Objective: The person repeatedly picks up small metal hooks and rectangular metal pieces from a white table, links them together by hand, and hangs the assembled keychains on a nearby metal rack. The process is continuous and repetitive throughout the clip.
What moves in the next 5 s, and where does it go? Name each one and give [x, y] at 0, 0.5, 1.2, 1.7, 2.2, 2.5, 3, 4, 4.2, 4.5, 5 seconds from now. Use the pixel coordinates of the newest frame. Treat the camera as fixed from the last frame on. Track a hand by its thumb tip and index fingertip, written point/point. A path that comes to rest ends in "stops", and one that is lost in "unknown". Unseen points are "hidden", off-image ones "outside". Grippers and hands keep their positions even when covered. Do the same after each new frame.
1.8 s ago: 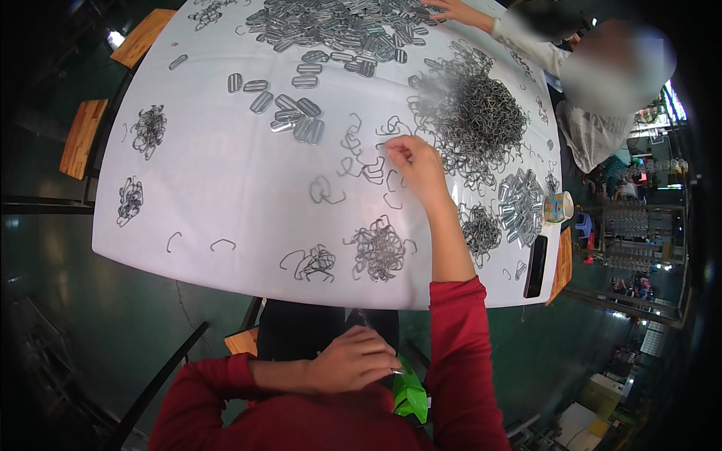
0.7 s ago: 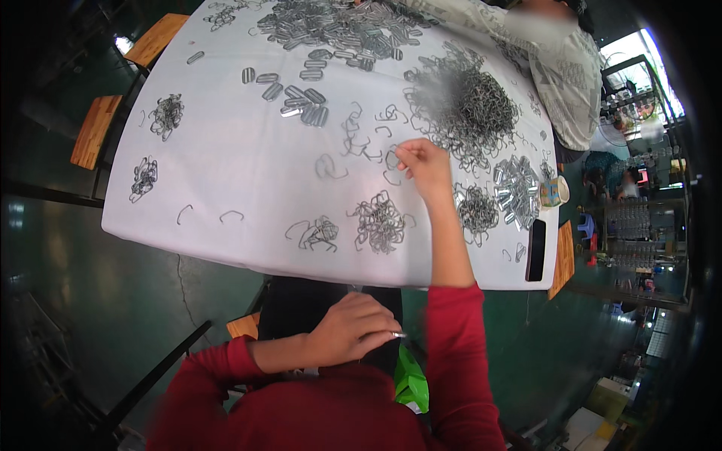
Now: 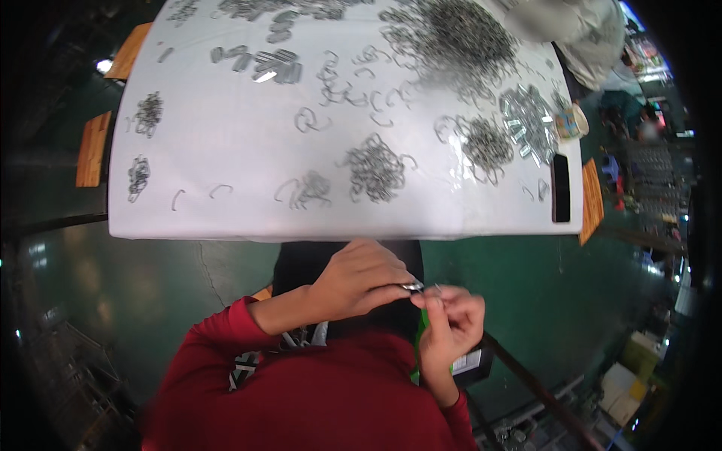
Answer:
linked metal chain: [379, 256] [393, 263] [393, 262] [372, 254] [352, 246] hidden hidden [397, 258] [395, 258] [397, 258] [391, 251]
curved wire hook: [433, 290] [431, 291] [417, 276] hidden hidden hidden hidden hidden hidden hidden hidden
slotted metal plate: [287, 54] [322, 105] [413, 259] [406, 273] [402, 279] [405, 276] [402, 264] [407, 266] [405, 266] [405, 267] hidden
curved wire hook: [307, 116] [307, 116] [307, 116] [307, 116] [307, 116] [307, 116] [338, 140] [429, 277] [428, 277] [423, 277] [416, 269]
slotted metal plate: hidden hidden hidden hidden hidden hidden hidden [263, 68] [262, 68] [261, 69] [419, 247]
left hand: [404, 295]/[408, 281] [278, 61]/[287, 50] [405, 266]/[410, 254] [399, 275]/[403, 263] [400, 282]/[403, 274] [399, 279]/[400, 271] [397, 268]/[399, 260] [322, 157]/[325, 147] [268, 75]/[263, 69] [275, 80]/[263, 77] [411, 255]/[415, 243]
right hand: [430, 297]/[448, 307] [432, 295]/[448, 308] [414, 281]/[430, 290] [430, 258]/[438, 259] [320, 113]/[328, 112] [338, 115]/[343, 111] [348, 143]/[349, 136] [421, 283]/[449, 287] [422, 282]/[449, 287] [419, 282]/[443, 286] [410, 275]/[434, 278]

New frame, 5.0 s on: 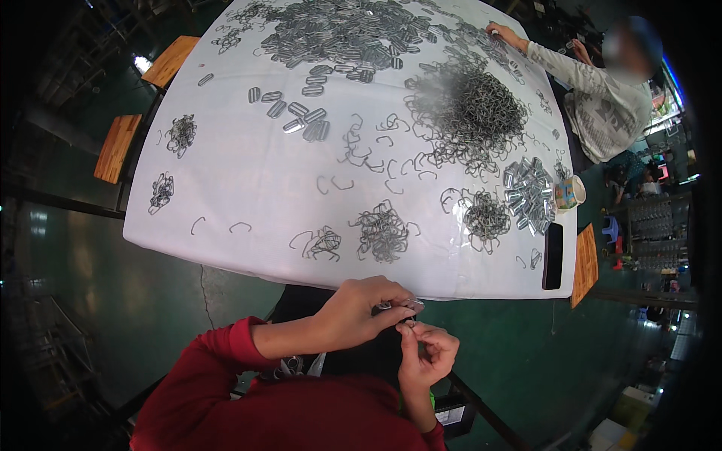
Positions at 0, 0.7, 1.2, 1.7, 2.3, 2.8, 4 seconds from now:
slotted metal plate: [413, 307] [391, 324] [387, 322] [385, 308] [393, 314] [391, 322] hidden
curved wire hook: hidden hidden [351, 162] [398, 238] [408, 320] [415, 338] hidden
slotted metal plate: [314, 131] [314, 131] [314, 131] [314, 131] [314, 131] hidden [400, 337]
left hand: [405, 312]/[409, 302] [397, 333]/[403, 323] [395, 335]/[402, 326] [391, 320]/[395, 310] [388, 321]/[394, 310] [320, 137]/[313, 129] [389, 339]/[400, 328]
right hand: [402, 329]/[423, 334] [421, 223]/[421, 213] [354, 157]/[362, 159] [404, 235]/[412, 229] [405, 329]/[422, 331] [408, 343]/[424, 353] [397, 339]/[412, 341]

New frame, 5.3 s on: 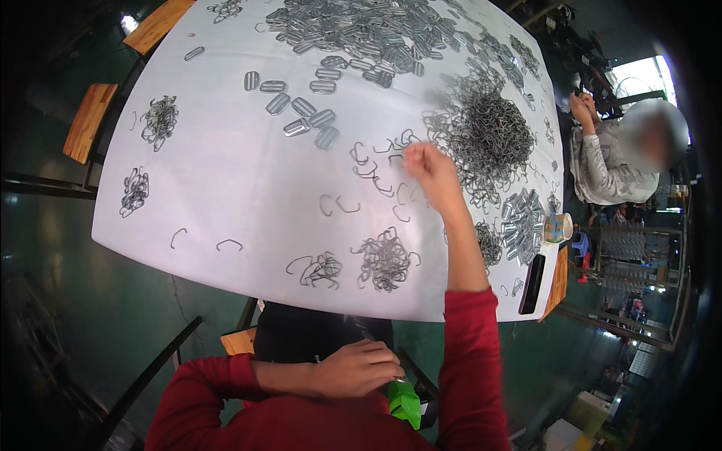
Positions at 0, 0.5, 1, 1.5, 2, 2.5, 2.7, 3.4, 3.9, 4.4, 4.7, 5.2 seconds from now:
linked metal chain: [363, 330] [374, 331] [369, 330] [367, 332] [367, 335] [358, 332] [360, 335] [372, 344] [381, 351] [385, 349] [395, 346] [385, 345]
slotted metal plate: [400, 379] [403, 380] [400, 380] [400, 383] [400, 386] [399, 384] [400, 386] [400, 376] [397, 371] [395, 367] [405, 363] [395, 360]
curved wire hook: hidden hidden hidden hidden [379, 164] [375, 157] [386, 171] [412, 373] [409, 382] [397, 378] [398, 372] [394, 368]
slotted metal plate: [297, 127] [297, 127] [297, 127] [297, 127] [297, 127] [297, 127] [297, 127] [297, 127] [294, 125] [307, 123] [481, 211] hidden
left hand: [389, 381]/[398, 374] [392, 379]/[403, 373] [390, 378]/[401, 374] [389, 382]/[401, 377] [389, 384]/[401, 380] [390, 385]/[399, 379] [392, 383]/[398, 377] [387, 369]/[394, 364] [299, 132]/[292, 120] [320, 137]/[315, 123] [481, 216]/[480, 205] [356, 112]/[362, 103]
right hand: [401, 167]/[402, 162] [418, 161]/[414, 153] [416, 158]/[401, 145] [391, 152]/[369, 135] [402, 179]/[395, 171] [376, 167]/[380, 162] [387, 172]/[390, 172] [408, 379]/[423, 379] [405, 384]/[422, 392] [391, 378]/[403, 386] [390, 370]/[400, 379] [388, 368]/[400, 376]

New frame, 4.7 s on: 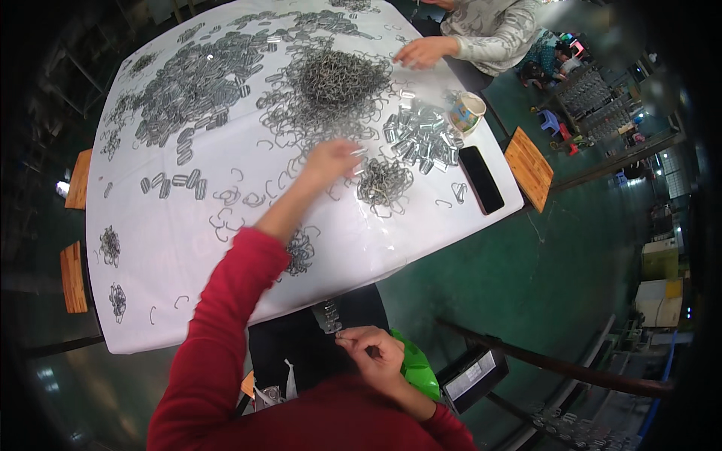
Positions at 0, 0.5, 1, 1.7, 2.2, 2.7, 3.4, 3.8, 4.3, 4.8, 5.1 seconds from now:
linked metal chain: [331, 317] [325, 320] [319, 321] [323, 323] hidden hidden [306, 310] stops
slotted metal plate: [180, 179] [180, 179] [178, 184] [333, 319] [335, 318] [333, 335] [344, 344] [344, 344] stops
left hand: [358, 158]/[357, 149] [217, 157]/[218, 148] [180, 192]/[178, 180] [334, 325]/[331, 314] [334, 328]/[332, 316] [333, 338]/[331, 330] [339, 348]/[340, 340] [341, 348]/[342, 339] stops
right hand: [342, 342]/[355, 347] [343, 341]/[357, 344] [341, 338]/[355, 342] [341, 336]/[355, 338] [339, 335]/[354, 338] [369, 306]/[375, 299] [263, 205]/[267, 176] [293, 141]/[292, 140] [312, 144]/[307, 137] [309, 174]/[289, 173] [320, 158]/[305, 151]

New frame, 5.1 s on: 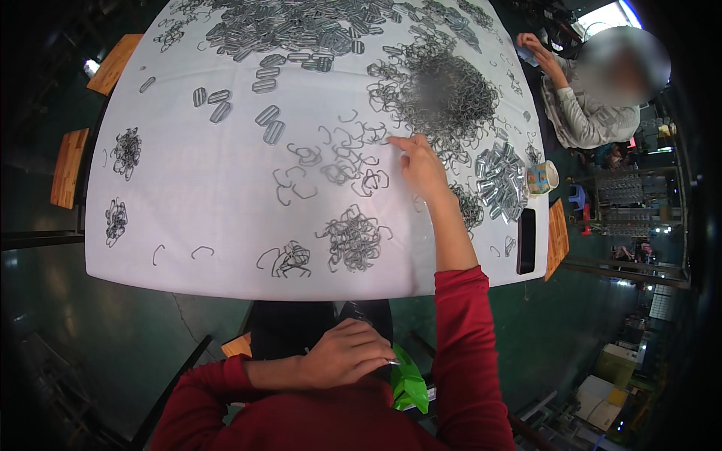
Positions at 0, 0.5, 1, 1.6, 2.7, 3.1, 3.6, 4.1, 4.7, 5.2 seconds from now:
linked metal chain: [354, 312] [358, 313] [366, 318] [382, 327] [385, 329] [383, 325] [380, 327] [386, 329] stops
right hand: [410, 156]/[398, 142] [451, 203]/[454, 191] [459, 223]/[457, 210] [453, 230]/[449, 214] [448, 197]/[452, 197] [438, 198]/[445, 201] [466, 207]/[467, 205] [477, 217]/[475, 209] [467, 234]/[467, 225] [465, 225]/[463, 217]

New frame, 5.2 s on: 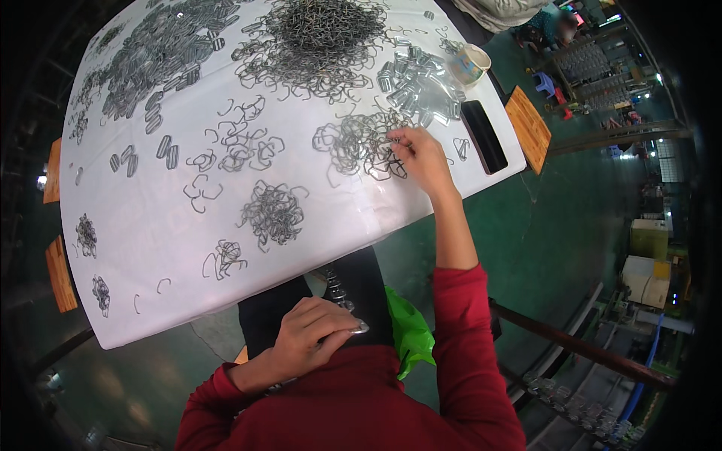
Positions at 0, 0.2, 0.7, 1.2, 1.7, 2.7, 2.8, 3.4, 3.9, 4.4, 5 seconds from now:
linked metal chain: [337, 290] [336, 289] [328, 289] [330, 288] [332, 288] [322, 289] [323, 289] [335, 287] [347, 288] [339, 281] hidden
slotted metal plate: [360, 328] [361, 328] [359, 328] [358, 328] [358, 326] [355, 324] [355, 324] [357, 324] [352, 320] [347, 310] [355, 299]
curved wire hook: [450, 161] [450, 161] [450, 161] [450, 161] [450, 161] [450, 161] [450, 161] [450, 161] [450, 161] [444, 142] [425, 158]
left hand: [349, 330]/[353, 326] [350, 330]/[354, 326] [346, 329]/[351, 325] [348, 330]/[351, 326] [347, 330]/[350, 324] [345, 327]/[348, 321] [344, 327]/[349, 321] [347, 327]/[350, 321] [342, 322]/[349, 318] [338, 312]/[344, 307] [354, 303]/[351, 296]
right hand: [395, 147]/[390, 140] [388, 182]/[386, 177] [378, 175]/[362, 161] [404, 174]/[398, 161] [388, 155]/[380, 147] [392, 147]/[382, 128] [401, 153]/[396, 132] [367, 196]/[365, 181] [446, 424]/[461, 430] [432, 135]/[434, 133] [424, 164]/[427, 162]

